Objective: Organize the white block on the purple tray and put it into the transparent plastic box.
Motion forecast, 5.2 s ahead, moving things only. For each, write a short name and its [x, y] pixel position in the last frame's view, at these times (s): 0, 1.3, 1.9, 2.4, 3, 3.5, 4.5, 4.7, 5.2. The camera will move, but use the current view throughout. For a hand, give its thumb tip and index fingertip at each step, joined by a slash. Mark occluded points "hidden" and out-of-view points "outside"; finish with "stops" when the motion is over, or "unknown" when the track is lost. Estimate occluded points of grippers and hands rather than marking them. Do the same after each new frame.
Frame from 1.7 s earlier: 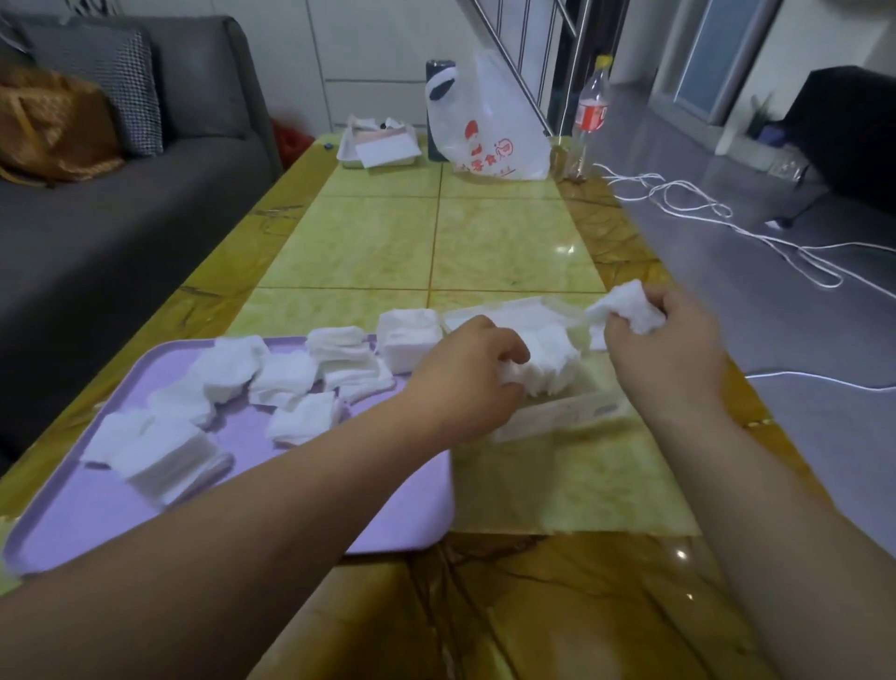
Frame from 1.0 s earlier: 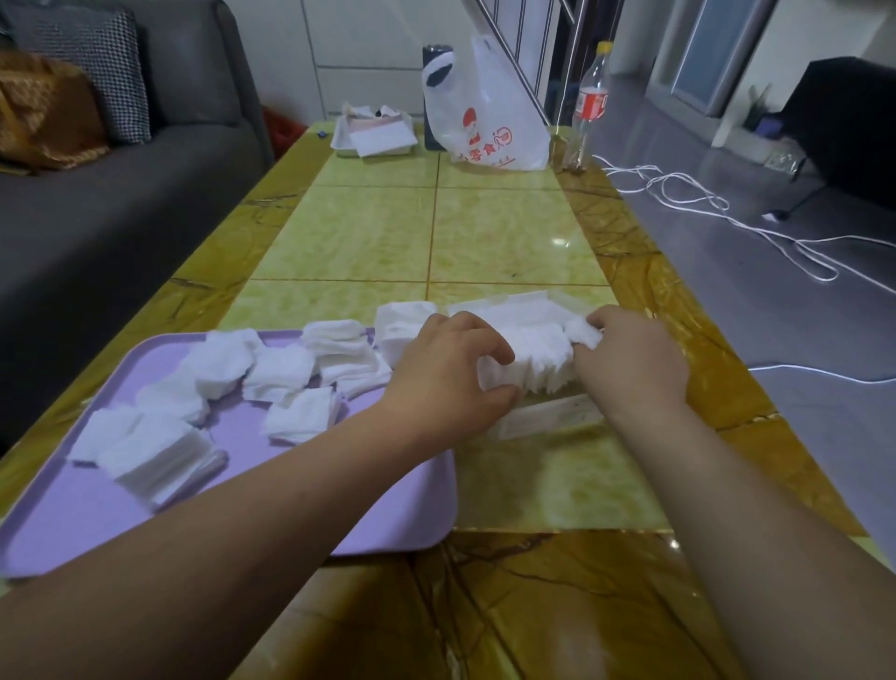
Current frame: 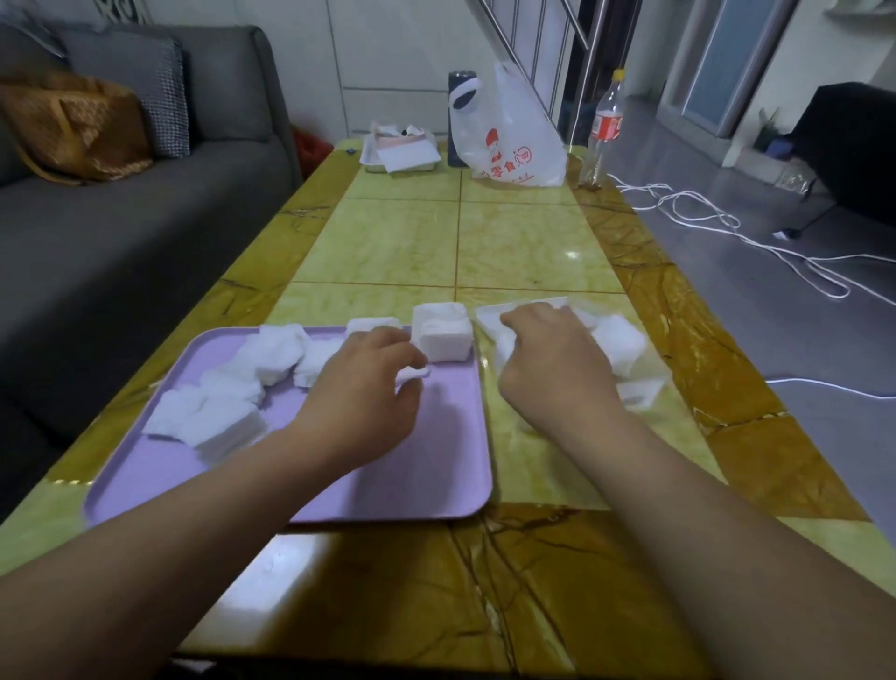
white cotton pad stack: hidden [394, 435] [390, 398] [405, 390] [407, 406] [406, 406] [402, 418] [403, 417] [403, 399]
left hand: [413, 386]/[419, 369] [388, 445]/[401, 402] [389, 426]/[386, 401] [388, 422]/[394, 391] [376, 404]/[395, 378] [399, 430]/[407, 388] [392, 399]/[400, 391] [392, 397]/[401, 394] [377, 404]/[389, 379]
right hand: [519, 355]/[505, 323] [400, 447]/[390, 392] [409, 409]/[410, 399] [423, 388]/[414, 377] [423, 413]/[414, 384] [413, 380]/[409, 370] [416, 384]/[415, 384] [415, 387]/[416, 383] [419, 389]/[424, 380]

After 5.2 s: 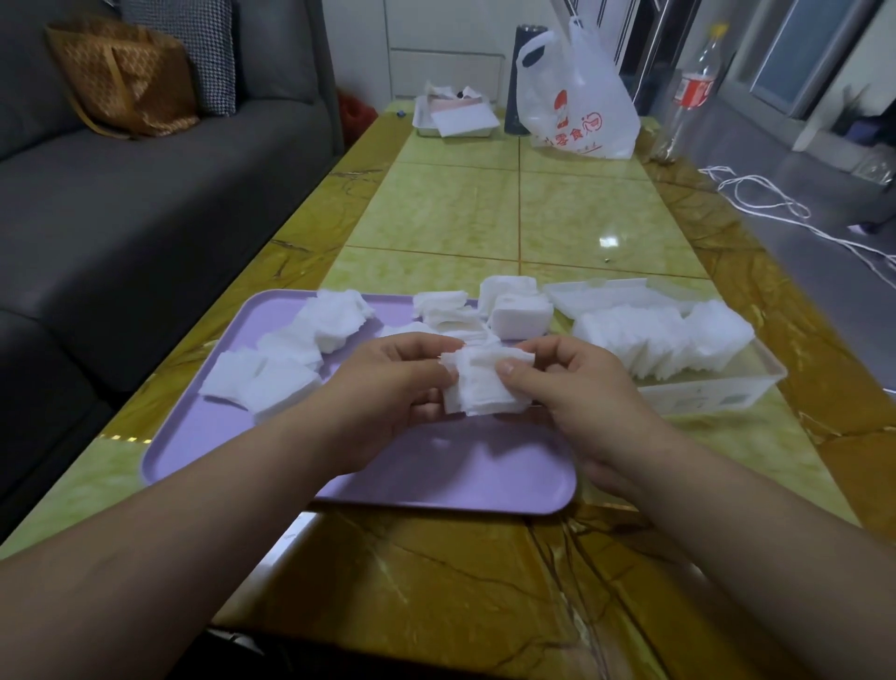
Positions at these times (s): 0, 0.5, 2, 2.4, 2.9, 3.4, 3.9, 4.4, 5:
white cotton pad stack: [487, 379] [479, 366] [486, 386] [489, 391] [485, 391] [489, 390] [532, 344] [711, 333] [783, 277]
left hand: [451, 382]/[466, 356] [438, 361]/[445, 338] [482, 397]/[476, 361] [469, 369]/[464, 372] [471, 377]/[464, 350] [480, 414]/[473, 380] [517, 361]/[520, 356] [624, 351]/[617, 339] [664, 356]/[666, 324]
right hand: [501, 369]/[504, 359] [520, 358]/[529, 345] [505, 362]/[490, 362] [504, 368]/[497, 362] [482, 402]/[486, 361] [509, 407]/[474, 354] [533, 371]/[520, 341] [704, 342]/[709, 353] [774, 284]/[770, 287]

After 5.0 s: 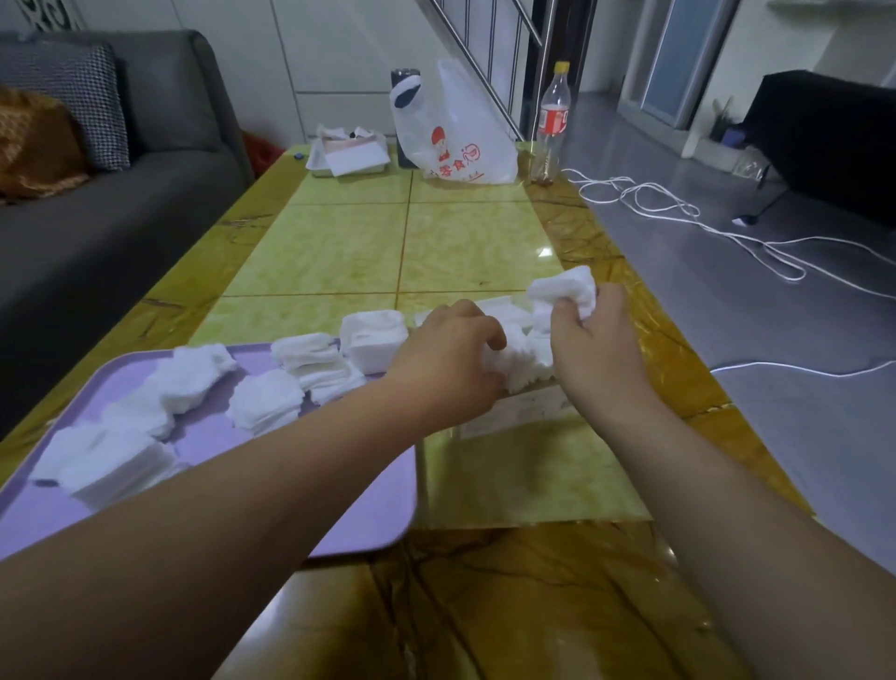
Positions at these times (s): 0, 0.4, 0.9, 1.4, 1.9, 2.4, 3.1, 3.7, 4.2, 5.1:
white cotton pad stack: [563, 293] [556, 302] [566, 289] [547, 309] [535, 341] [531, 345] [524, 338] stops
thick white cotton pad block: [377, 346] [377, 346] [377, 346] [377, 346] [377, 346] [377, 346] [377, 346] [377, 346] [332, 338] [360, 398]
left hand: [499, 373]/[502, 342] [477, 391]/[490, 338] [502, 384]/[511, 341] [504, 372]/[527, 361] [507, 373]/[532, 361] [461, 386]/[465, 364] [443, 384]/[436, 389] [305, 442]/[320, 419] [320, 384]/[322, 350] [316, 424]/[332, 381]
right hand: [574, 297]/[578, 299] [562, 312]/[558, 311] [566, 290]/[568, 286] [542, 318]/[555, 329] [542, 365]/[548, 375] [545, 336]/[547, 341] [497, 364]/[523, 394] [350, 427]/[355, 436] [308, 357]/[321, 277] [361, 418]/[369, 365]

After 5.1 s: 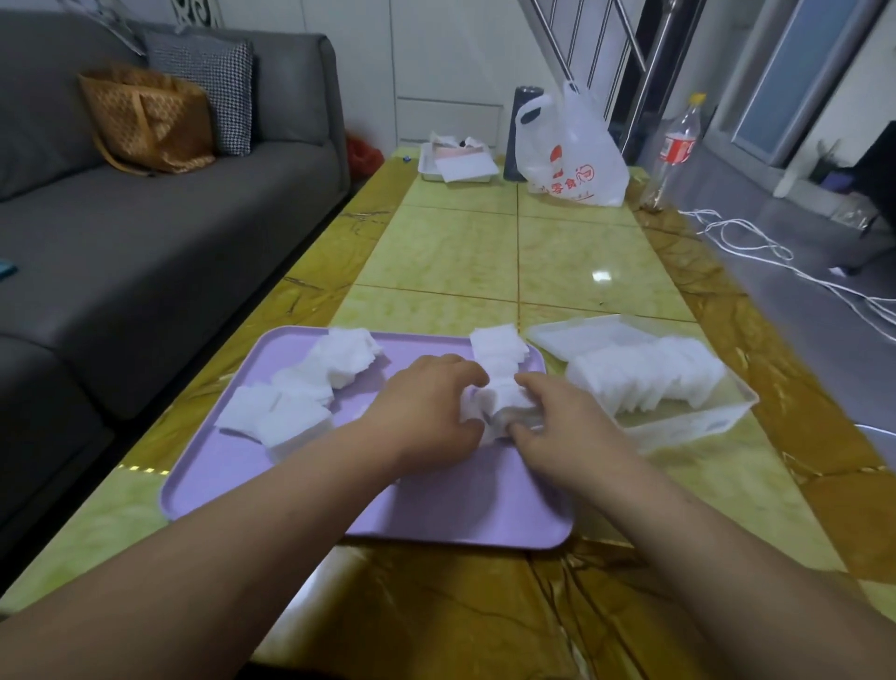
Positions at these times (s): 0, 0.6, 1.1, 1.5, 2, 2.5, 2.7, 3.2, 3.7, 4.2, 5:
thick white cotton pad block: [507, 401] [503, 403] [515, 392] [517, 392] [516, 398] [512, 399] [523, 392] [539, 388] [509, 411] [557, 369] [554, 377]
left hand: [480, 420]/[484, 381] [470, 383]/[493, 384] [486, 379]/[506, 376] [487, 370]/[502, 380] [500, 383]/[500, 386] [497, 387]/[493, 391] [502, 406]/[488, 401] [493, 466]/[481, 449] [490, 403]/[488, 395] [516, 431]/[510, 412] [511, 435]/[507, 426]
right hand: [511, 420]/[516, 370] [498, 431]/[508, 373] [520, 402]/[522, 383] [529, 396]/[522, 406] [528, 392]/[506, 392] [525, 384]/[501, 397] [534, 393]/[521, 396] [552, 387]/[541, 397] [517, 408]/[494, 404] [567, 369]/[554, 371] [565, 377]/[552, 378]

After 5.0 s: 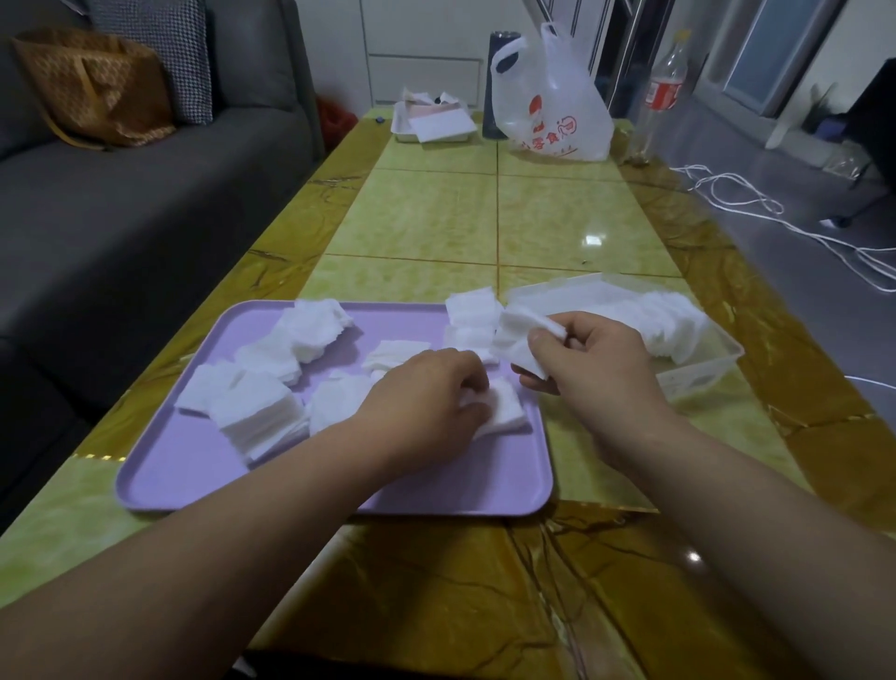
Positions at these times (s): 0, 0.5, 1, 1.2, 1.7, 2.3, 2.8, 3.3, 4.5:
thick white cotton pad block: [531, 338] [522, 338] [488, 361] [489, 358] [488, 359] [491, 367] [481, 387] [536, 311] [519, 336]
thin white cotton pad bunch: [473, 311] [473, 311] [473, 311] [473, 311] [473, 311] [473, 311] [473, 311] [484, 312] [457, 361]
left hand: [487, 401]/[483, 392] [483, 416]/[477, 399] [469, 367]/[466, 358] [475, 369]/[468, 357] [474, 368]/[467, 359] [479, 387]/[470, 379] [482, 408]/[459, 410] [469, 346]/[483, 312] [434, 369]/[435, 364]
right hand: [541, 338]/[527, 339] [533, 338]/[521, 341] [493, 360]/[471, 344] [499, 362]/[475, 342] [496, 366]/[469, 346] [501, 391]/[479, 357] [496, 411]/[477, 338] [542, 323]/[543, 283] [520, 338]/[522, 304]

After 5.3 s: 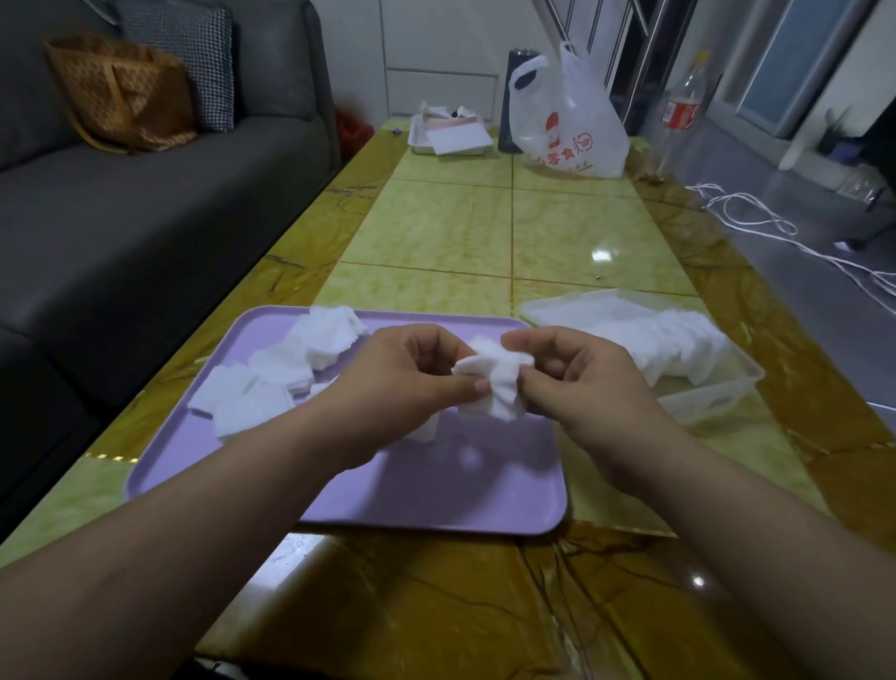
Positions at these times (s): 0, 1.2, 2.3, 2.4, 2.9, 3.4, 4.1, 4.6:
thick white cotton pad block: [497, 379] [505, 377] [500, 387] [501, 391] [510, 389] [530, 358] [541, 355] [533, 358]
thin white cotton pad bunch: [490, 365] [508, 360] [485, 368] [484, 374] [488, 378] [482, 380] [491, 398] [487, 372]
left hand: [484, 386]/[472, 372] [468, 410]/[484, 365] [481, 368]/[469, 356] [484, 373]/[485, 358] [482, 377]/[477, 375] [461, 373]/[466, 360] [471, 419]/[492, 400] [469, 372]/[476, 381]
right hand: [518, 374]/[506, 346] [528, 347]/[527, 342] [507, 364]/[501, 361] [507, 366]/[498, 363] [536, 339]/[514, 354] [533, 357]/[537, 339] [550, 351]/[549, 326] [531, 360]/[534, 331]

